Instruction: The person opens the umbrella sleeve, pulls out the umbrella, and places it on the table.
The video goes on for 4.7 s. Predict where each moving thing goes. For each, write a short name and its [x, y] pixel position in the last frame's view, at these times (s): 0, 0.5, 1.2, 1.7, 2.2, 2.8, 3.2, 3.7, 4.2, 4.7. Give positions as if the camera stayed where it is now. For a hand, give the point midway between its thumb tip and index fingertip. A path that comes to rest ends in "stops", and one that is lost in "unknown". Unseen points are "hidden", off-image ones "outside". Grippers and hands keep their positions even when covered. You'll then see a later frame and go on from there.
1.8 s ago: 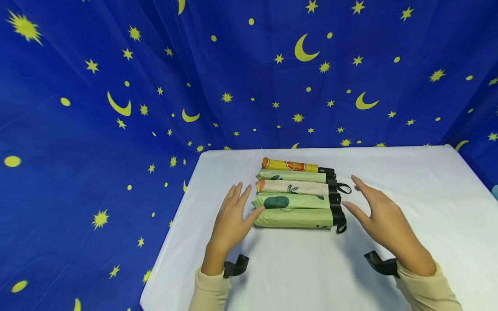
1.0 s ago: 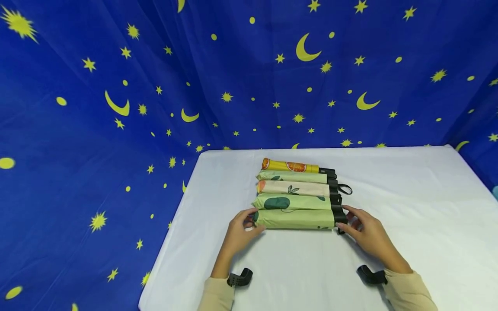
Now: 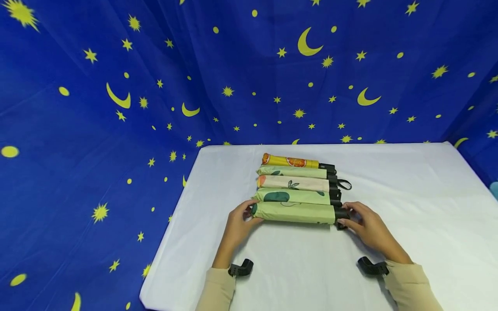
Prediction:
green umbrella sleeve with dark green tip: [294, 213] [295, 203] [293, 204] [292, 206] [291, 206] [289, 209] [282, 212] [272, 211] [266, 212] [267, 212]
black folding umbrella with green striped tip: [342, 213] [350, 203] [360, 203] [360, 206] [360, 207] [360, 209] [359, 212] stops
left hand: [259, 210] [255, 203] [247, 202] [248, 205] [247, 206] [246, 212] [239, 213] [231, 212] [225, 213] [223, 212]
right hand: [339, 215] [349, 203] [351, 199] [350, 205] [351, 204] [356, 206] [363, 208] [371, 209] [380, 209] [382, 209]

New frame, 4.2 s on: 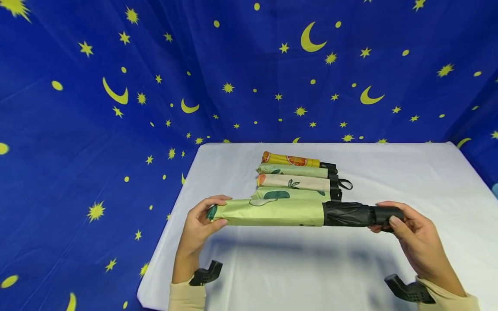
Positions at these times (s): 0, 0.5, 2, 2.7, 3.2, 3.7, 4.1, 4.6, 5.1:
green umbrella sleeve with dark green tip: [267, 213] [268, 212] [246, 223] [254, 235] stops
black folding umbrella with green striped tip: [362, 215] [364, 216] [370, 231] [359, 238] [351, 239] stops
black folding umbrella with yellow tip and gray square handle: [336, 194] [336, 194] [336, 194] [336, 194] [336, 194] [336, 194] [337, 199] [340, 203] [350, 191]
left hand: [224, 213] [222, 212] [207, 218] [218, 229] [222, 209] [254, 192] [260, 193] [259, 197] [254, 187]
right hand: [383, 210] [385, 211] [419, 235] [402, 243] [396, 228] [341, 201] [336, 202] [336, 204] [346, 192]

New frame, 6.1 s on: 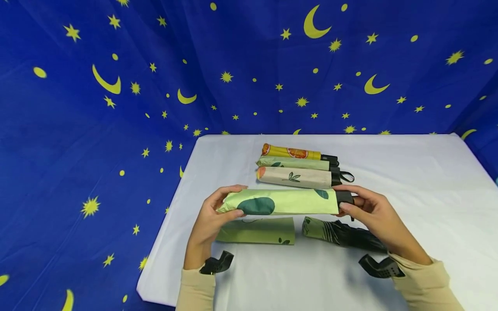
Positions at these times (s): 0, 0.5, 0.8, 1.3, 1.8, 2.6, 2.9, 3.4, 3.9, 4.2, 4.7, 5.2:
light green umbrella sleeve with teal fruit print: [280, 202] [275, 204] [273, 203] [274, 203] [278, 205] [277, 205] [277, 208] [277, 207] [273, 204] stops
black folding umbrella with yellow tip and gray square handle: [345, 200] [340, 202] [341, 202] [344, 203] [349, 207] [353, 207] [355, 208] [359, 208] [359, 208] [361, 208] stops
left hand: [239, 201] [236, 202] [234, 203] [237, 201] [239, 203] [235, 200] [233, 200] [229, 200] [224, 199] stops
right hand: [337, 197] [333, 198] [338, 198] [340, 200] [339, 204] [351, 205] [354, 205] [363, 205] [369, 205] [375, 206] stops

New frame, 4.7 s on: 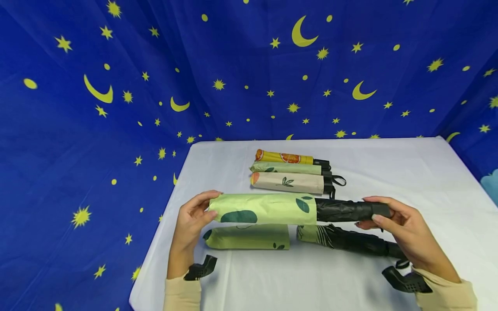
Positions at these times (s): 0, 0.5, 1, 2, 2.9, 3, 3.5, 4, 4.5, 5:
light green umbrella sleeve with teal fruit print: [262, 209] [262, 211] [259, 210] [244, 209] [245, 214] [248, 215] [254, 218] stops
black folding umbrella with yellow tip and gray square handle: [352, 211] [354, 212] [354, 212] [351, 212] [345, 215] [343, 217] [338, 220] stops
left hand: [215, 205] [215, 206] [210, 206] [197, 206] [209, 208] [212, 210] [217, 207] [239, 184] [256, 178] [255, 185]
right hand: [367, 208] [369, 207] [372, 208] [383, 210] [379, 214] [376, 215] [373, 217] [359, 204] [326, 187] [324, 196]

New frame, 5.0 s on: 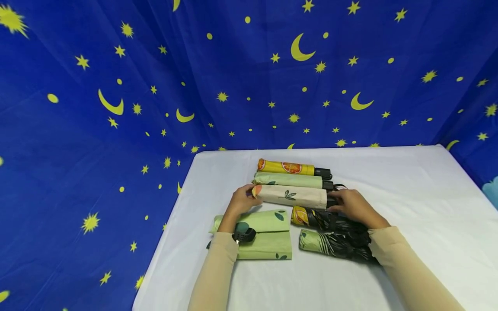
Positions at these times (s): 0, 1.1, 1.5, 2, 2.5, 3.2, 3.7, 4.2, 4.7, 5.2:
cream umbrella sleeve with peach and leaf print: [290, 196] [287, 208] [284, 220] [282, 223] [279, 219] [277, 224] stops
black folding umbrella with yellow tip and round handle: [333, 200] [349, 209] [350, 221] [350, 224] [350, 220] [350, 227] [355, 223] [359, 223] [365, 223] [366, 223]
left hand: [257, 193] [248, 203] [246, 217] [241, 223] [238, 220] [235, 225] [229, 221] [227, 218] stops
right hand: [325, 202] [341, 206] [340, 216] [341, 222] [345, 218] [338, 225] [351, 220] [357, 219] [368, 219] [371, 219]

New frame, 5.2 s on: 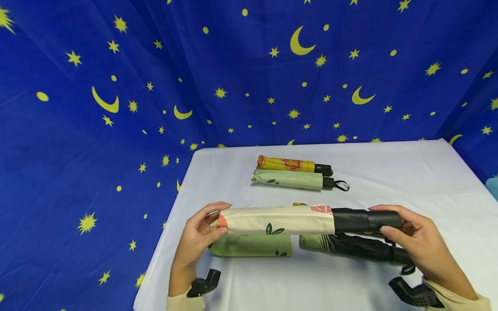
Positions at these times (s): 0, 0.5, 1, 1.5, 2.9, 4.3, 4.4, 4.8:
cream umbrella sleeve with peach and leaf print: [275, 220] [272, 218] [268, 216] [263, 216] [251, 215] [244, 194] [248, 195] [253, 200]
black folding umbrella with yellow tip and round handle: [367, 221] [366, 220] [364, 219] [364, 217] [362, 217] [345, 196] [343, 197] [338, 200]
left hand: [224, 219] [222, 217] [219, 216] [214, 216] [201, 216] [207, 195] [211, 195] [220, 197]
right hand: [373, 217] [375, 216] [378, 215] [382, 215] [394, 216] [381, 198] [376, 198] [367, 202]

